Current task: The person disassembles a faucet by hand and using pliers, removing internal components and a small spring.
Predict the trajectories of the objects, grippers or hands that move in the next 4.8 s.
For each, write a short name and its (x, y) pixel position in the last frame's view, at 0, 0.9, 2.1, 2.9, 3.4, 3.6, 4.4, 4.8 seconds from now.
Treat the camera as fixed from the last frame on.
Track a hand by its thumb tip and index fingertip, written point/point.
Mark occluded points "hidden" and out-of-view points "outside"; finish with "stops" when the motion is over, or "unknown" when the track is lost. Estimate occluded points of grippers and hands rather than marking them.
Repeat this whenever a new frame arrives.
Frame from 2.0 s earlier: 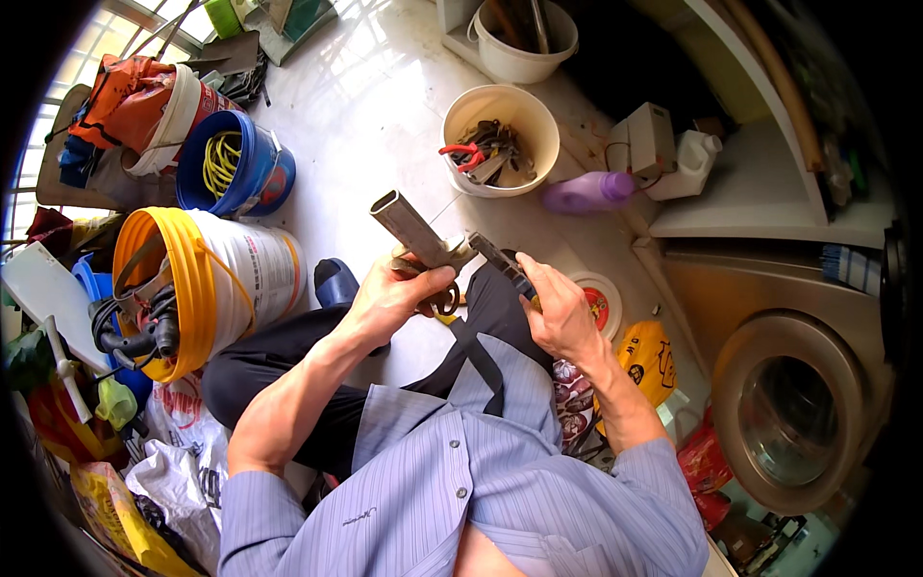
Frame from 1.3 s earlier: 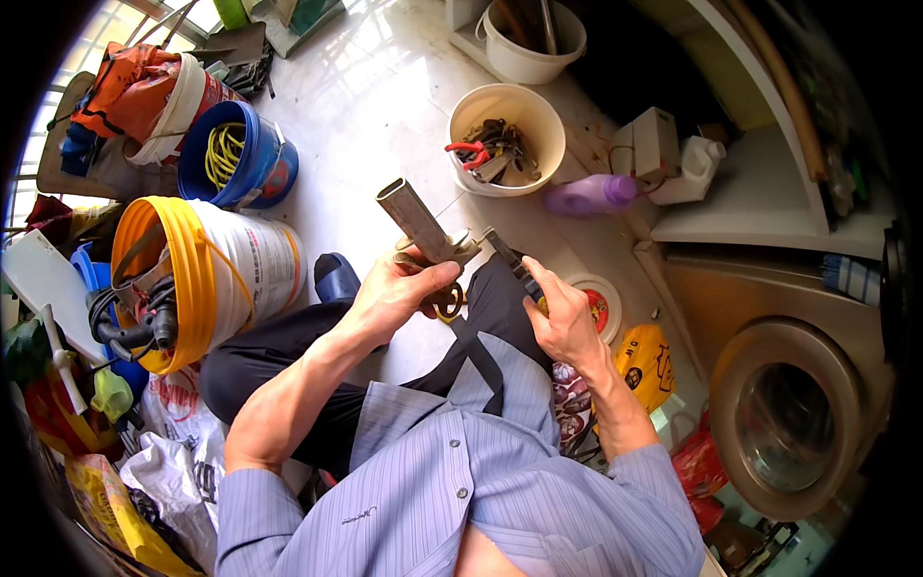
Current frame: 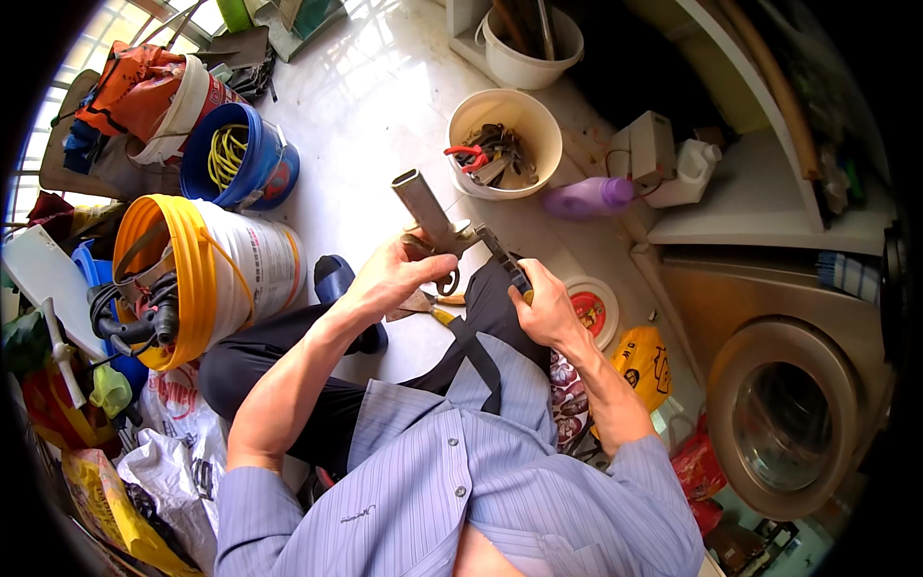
metal faucet body with spout: (437, 231) (433, 237) (472, 245) (488, 247) (486, 251) (487, 251) (473, 221) (482, 237)
pliers with yellow and black handles: (506, 263) (496, 273) (532, 268) (545, 249) (537, 250) (534, 249) (546, 241) (551, 240)
left hand: (453, 257)/(452, 254) (513, 235)/(516, 261) (473, 290)/(457, 239) (452, 237)/(444, 229) (454, 254)/(452, 235) (468, 288)/(450, 237) (487, 280)/(461, 224) (459, 239)/(471, 229)
right hand: (513, 291)/(516, 266) (492, 310)/(510, 278) (532, 291)/(539, 281) (558, 277)/(556, 257) (545, 277)/(548, 261) (543, 276)/(546, 261) (561, 273)/(559, 257) (570, 269)/(566, 250)

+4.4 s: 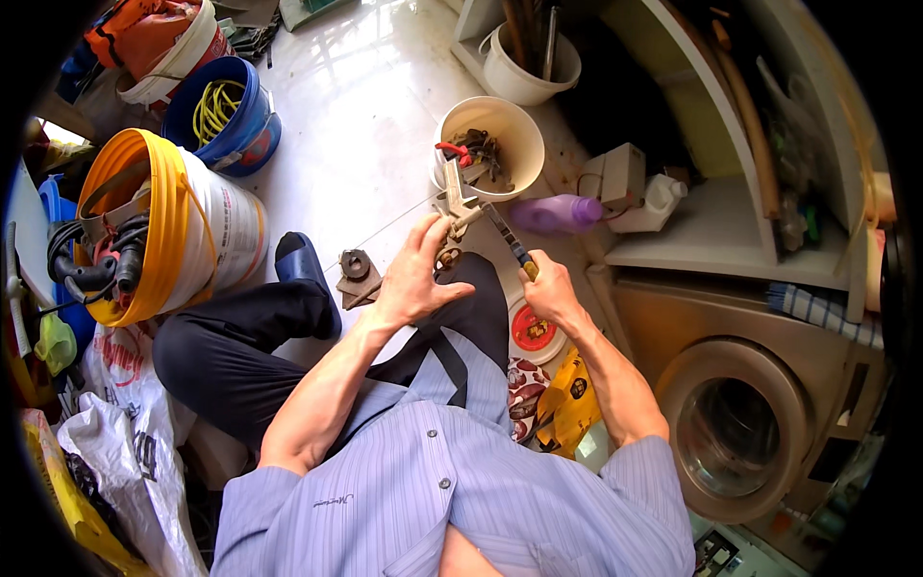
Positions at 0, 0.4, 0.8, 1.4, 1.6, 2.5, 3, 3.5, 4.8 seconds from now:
metal faucet body with spout: (453, 215) (459, 232) (445, 234) (433, 240) (448, 227) (421, 231) (418, 212) (442, 216) (470, 233)
pliers with yellow and black handles: (515, 245) (520, 245) (510, 249) (499, 249) (506, 245) (492, 247) (493, 245) (508, 239) (544, 245)
left hand: (457, 274)/(442, 216) (439, 229)/(448, 224) (433, 226)/(434, 239) (423, 222)/(423, 249) (438, 253)/(429, 230) (420, 237)/(426, 252) (424, 214)/(423, 223) (450, 264)/(432, 208) (441, 239)/(448, 219)
right hand: (526, 277)/(525, 263) (534, 274)/(533, 257) (526, 274)/(523, 257) (519, 277)/(515, 257) (521, 274)/(518, 255) (506, 270)/(506, 254) (506, 270)/(508, 254) (518, 271)/(519, 256) (562, 273)/(558, 247)

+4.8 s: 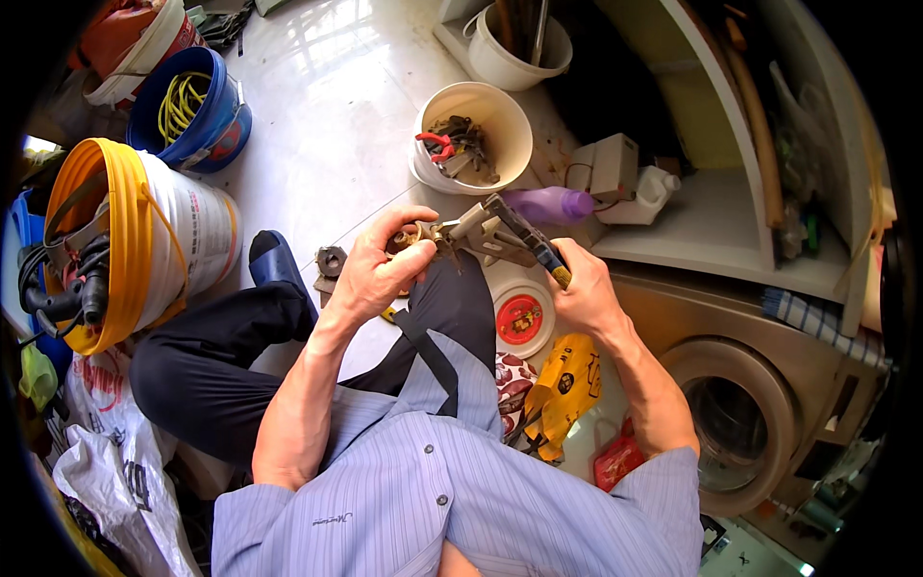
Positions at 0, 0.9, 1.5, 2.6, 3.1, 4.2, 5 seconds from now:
metal faucet body with spout: (459, 237) (447, 238) (457, 220) (461, 243) (440, 231) (456, 237) (429, 214)
pliers with yellow and black handles: (537, 245) (537, 244) (535, 246) (532, 248) (529, 240) (524, 239) (513, 232)
left hand: (428, 244)/(435, 221) (446, 293)/(459, 242) (445, 262)/(438, 238) (404, 210)/(407, 201) (419, 243)/(433, 233) (424, 220)/(435, 217) (418, 244)/(432, 241)
right hand: (554, 276)/(551, 248) (559, 278)/(553, 251) (555, 277)/(550, 253) (548, 279)/(543, 253) (545, 272)/(542, 250) (547, 269)/(543, 247) (532, 260)/(533, 243)

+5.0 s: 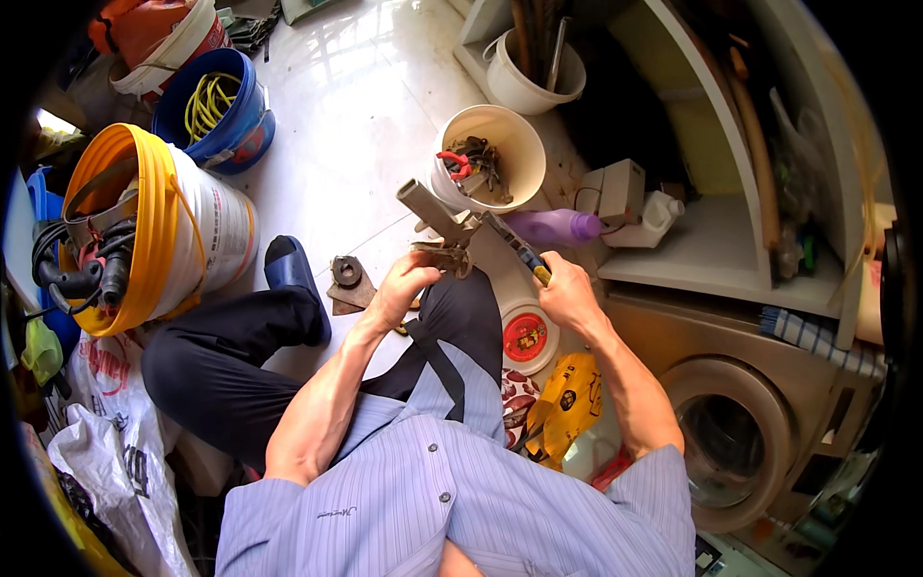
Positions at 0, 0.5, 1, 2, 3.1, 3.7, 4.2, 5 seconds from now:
metal faucet body with spout: (446, 229) (455, 221) (459, 248) (424, 253) (421, 231) stops
pliers with yellow and black handles: (524, 251) (527, 240) (568, 222) (515, 267) (476, 275) (504, 293) stops
thin brass valve stem: hidden hidden (524, 177) (491, 214) (446, 238) (474, 268) (485, 272) (480, 258)
left hand: (435, 257)/(447, 256) (461, 266)/(446, 228) (419, 234)/(426, 244) (421, 244)/(413, 254) (430, 244)/(431, 230) (451, 268)/(453, 238) (464, 276)/(467, 240) (459, 258)/(463, 249)
right hand: (541, 278)/(542, 262) (542, 270)/(545, 254) (561, 253)/(566, 243) (502, 292)/(495, 299) (470, 293)/(480, 275) (488, 292)/(505, 267) (484, 292)/(499, 272) (490, 298)/(500, 280)

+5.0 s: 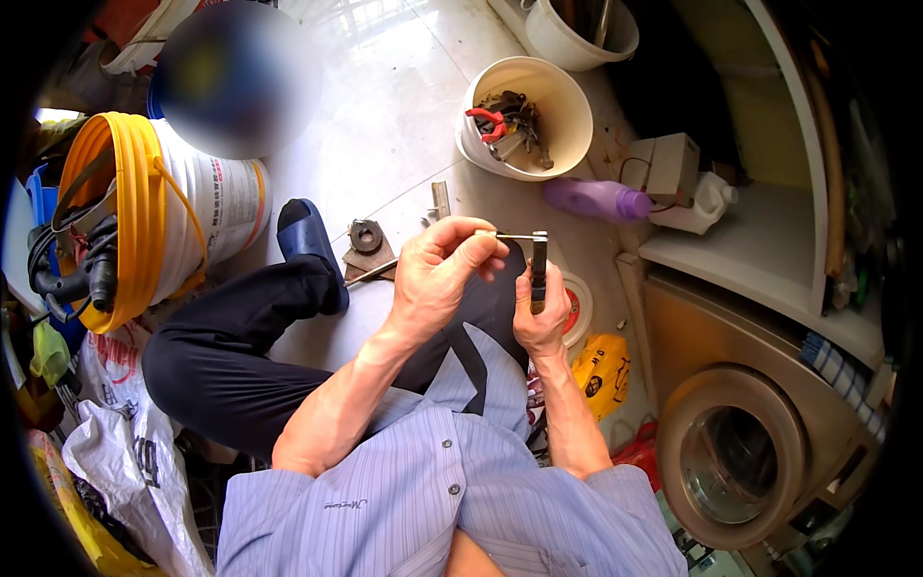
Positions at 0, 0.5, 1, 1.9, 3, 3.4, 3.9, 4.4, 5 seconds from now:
pliers with yellow and black handles: (539, 274) (530, 266) (524, 258) (526, 267) (521, 259) (529, 251) (523, 242) (523, 237) (506, 236)
thin brass valve stem: (512, 237) (502, 228) (488, 220) (494, 229) (489, 216) (493, 204) (490, 194) (488, 187) (464, 187)
left hand: (486, 241)/(492, 230) (474, 233)/(478, 225) (472, 230)/(471, 218) (463, 214)/(479, 240) (465, 222)/(460, 221) (459, 203)/(465, 236) (462, 224)/(448, 228) (467, 217)/(452, 200) (452, 216)/(431, 199)
right hand: (521, 279)/(534, 260) (521, 278)/(534, 257) (519, 278)/(528, 254) (518, 288)/(528, 267) (516, 283)/(528, 260) (527, 270)/(536, 252) (512, 270)/(523, 254) (508, 267)/(520, 251) (499, 266)/(507, 249)

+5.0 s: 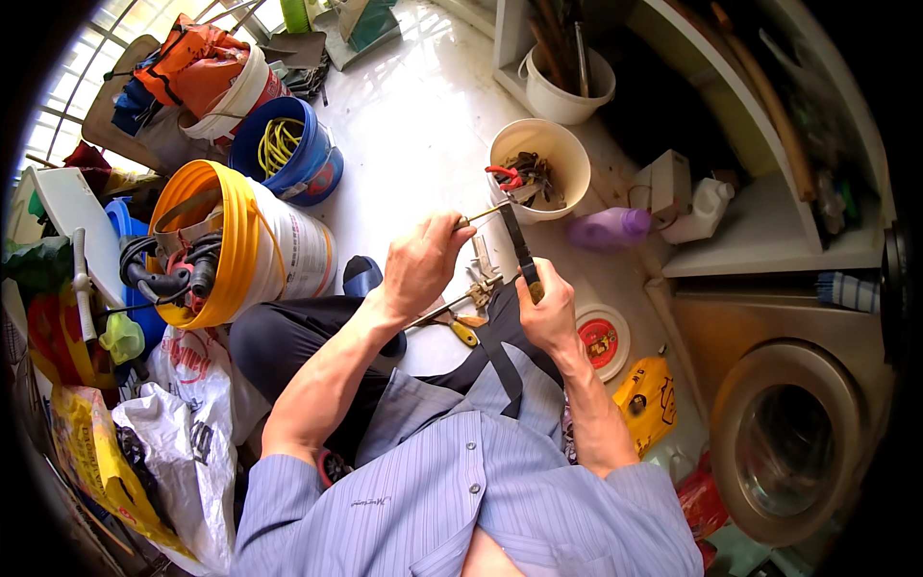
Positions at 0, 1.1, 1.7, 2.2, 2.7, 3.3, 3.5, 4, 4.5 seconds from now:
pliers with yellow and black handles: (524, 255) (522, 261) (519, 257) (463, 272) (461, 271) (463, 272) (464, 264) (504, 268) (532, 281)
thin brass valve stem: (482, 215) (474, 225) (481, 221) (429, 266) (430, 261) (430, 255) (430, 253) (455, 240) (481, 255)
left hand: (470, 227)/(456, 220) (463, 229)/(465, 238) (463, 228)/(455, 234) (408, 212)/(389, 202) (407, 223)/(393, 207) (414, 225)/(401, 209) (409, 232)/(398, 220) (445, 258)/(436, 244) (459, 265)/(466, 265)
right hand: (521, 280)/(526, 265) (518, 283)/(520, 273) (516, 282)/(518, 274) (483, 286)/(489, 278) (481, 285)/(488, 280) (482, 285)/(490, 280) (484, 284)/(490, 278) (513, 290)/(517, 274) (549, 291)/(549, 272)

